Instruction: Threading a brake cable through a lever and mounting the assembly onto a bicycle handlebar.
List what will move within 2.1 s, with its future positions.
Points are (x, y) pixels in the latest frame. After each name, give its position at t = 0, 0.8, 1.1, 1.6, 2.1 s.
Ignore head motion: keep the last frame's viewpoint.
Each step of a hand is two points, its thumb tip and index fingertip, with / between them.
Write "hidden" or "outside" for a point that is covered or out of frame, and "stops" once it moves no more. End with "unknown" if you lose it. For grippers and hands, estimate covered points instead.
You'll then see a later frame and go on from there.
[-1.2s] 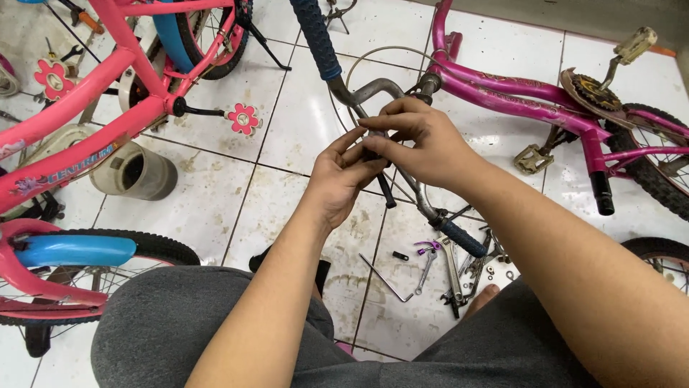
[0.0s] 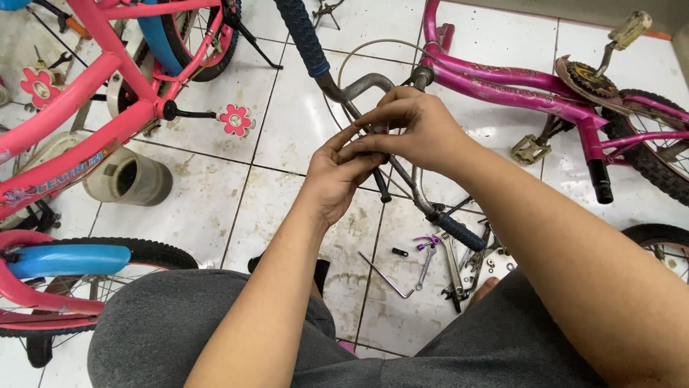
right hand: (362, 146)/(361, 120) (366, 137)/(363, 115) (377, 125)/(358, 111) (369, 138)/(359, 119) (367, 142)/(364, 117)

